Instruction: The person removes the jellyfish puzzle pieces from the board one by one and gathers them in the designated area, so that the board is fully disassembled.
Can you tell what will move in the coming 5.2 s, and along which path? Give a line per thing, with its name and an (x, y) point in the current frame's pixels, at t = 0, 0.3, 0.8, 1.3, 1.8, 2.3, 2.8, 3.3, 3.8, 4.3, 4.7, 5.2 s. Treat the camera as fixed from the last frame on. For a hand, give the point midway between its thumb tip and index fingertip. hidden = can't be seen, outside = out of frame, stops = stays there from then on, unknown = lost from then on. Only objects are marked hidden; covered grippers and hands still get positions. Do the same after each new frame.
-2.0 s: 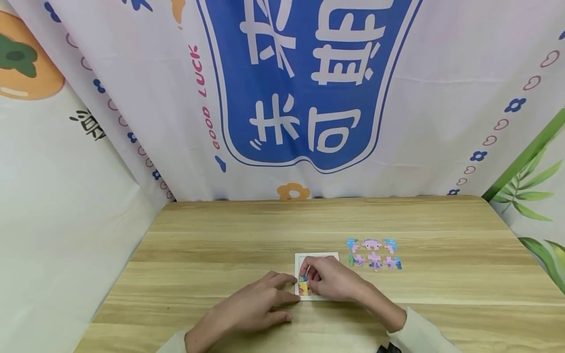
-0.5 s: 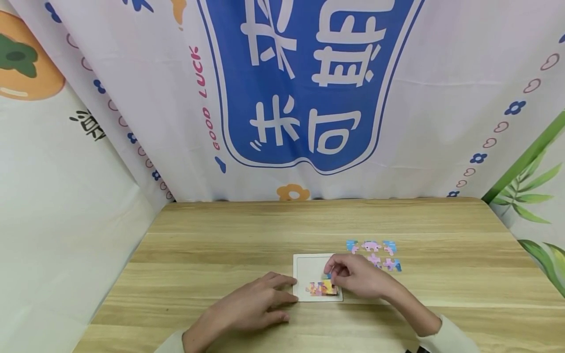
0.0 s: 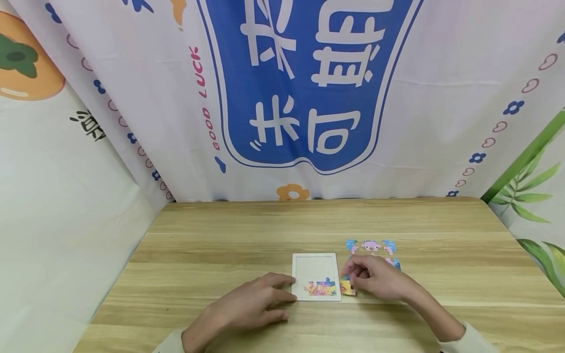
yellow corner puzzle piece: (348, 286) (358, 286) stops
right hand: (340, 278) (347, 277) (349, 275) (348, 274) (351, 277) (351, 278) (348, 278) (334, 278) (317, 279) (311, 284) stops

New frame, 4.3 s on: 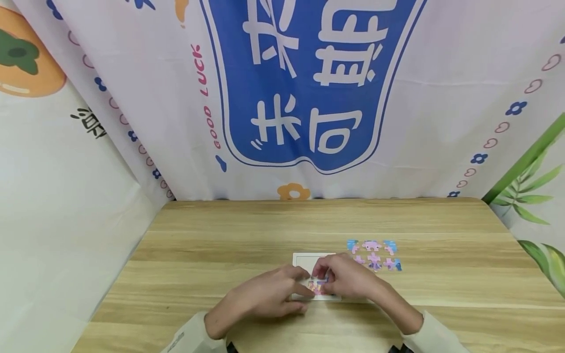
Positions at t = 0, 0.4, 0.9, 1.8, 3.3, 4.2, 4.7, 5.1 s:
pink and orange edge puzzle piece: (316, 287) (315, 288) (315, 287) (315, 288) (345, 287) (382, 286) (382, 284) (379, 282)
right hand: (311, 284) (310, 286) (310, 284) (309, 281) (336, 280) (373, 280) stops

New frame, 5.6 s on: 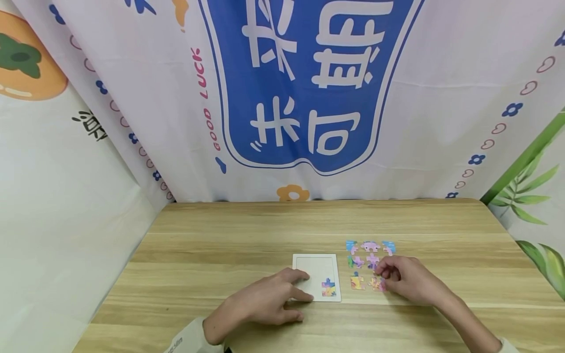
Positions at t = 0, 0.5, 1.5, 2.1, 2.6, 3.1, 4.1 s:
right hand: (370, 280) (368, 281) (331, 284) (322, 287) (322, 288) (322, 291) (322, 281)

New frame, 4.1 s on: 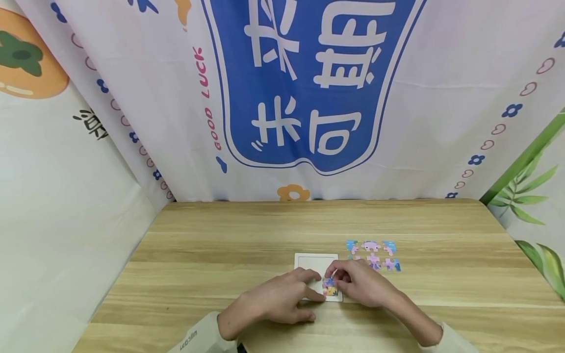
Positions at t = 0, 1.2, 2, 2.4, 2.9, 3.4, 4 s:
blue and multicolored corner puzzle piece: (329, 287) (365, 282) (398, 283) stops
right hand: (323, 281) (355, 275) (387, 275) (387, 276) stops

